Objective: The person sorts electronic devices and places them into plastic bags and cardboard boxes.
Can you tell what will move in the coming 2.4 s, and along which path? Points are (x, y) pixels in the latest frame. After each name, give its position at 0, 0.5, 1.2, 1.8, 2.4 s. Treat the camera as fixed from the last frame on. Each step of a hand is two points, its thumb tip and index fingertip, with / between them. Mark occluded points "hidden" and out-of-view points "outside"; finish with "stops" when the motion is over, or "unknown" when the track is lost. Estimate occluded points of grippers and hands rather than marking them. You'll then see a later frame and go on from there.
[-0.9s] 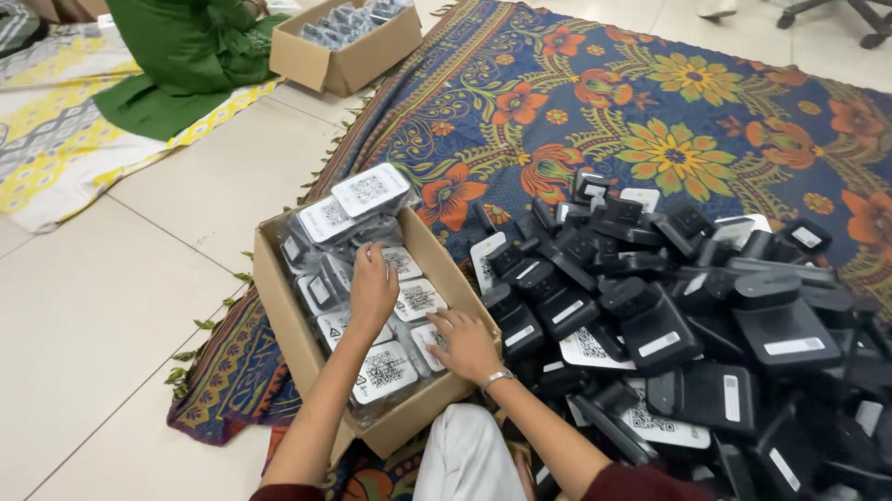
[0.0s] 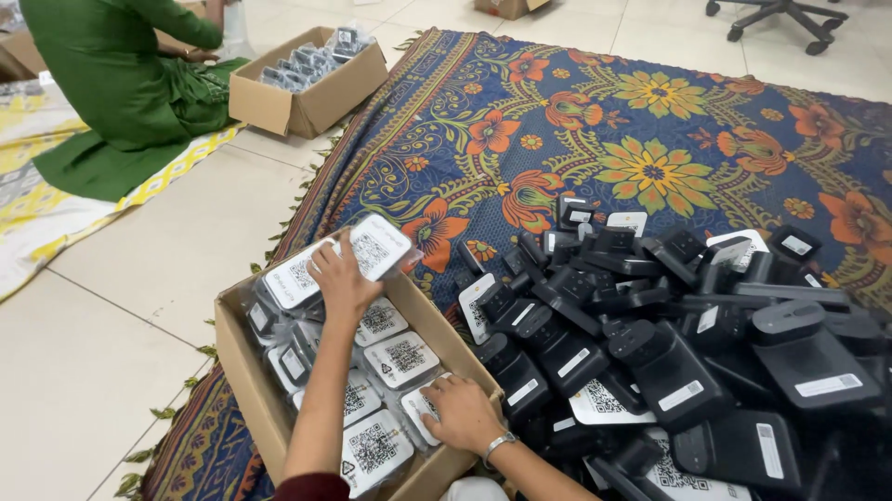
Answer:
bagged device with white QR code face: (374, 249) (527, 420) outside outside outside
left hand: (375, 275)/(343, 233) (561, 470)/(498, 404) outside (655, 492)/(629, 471) outside
right hand: (423, 418)/(425, 392) (501, 424)/(498, 399) outside/(758, 496) outside/(796, 492) outside

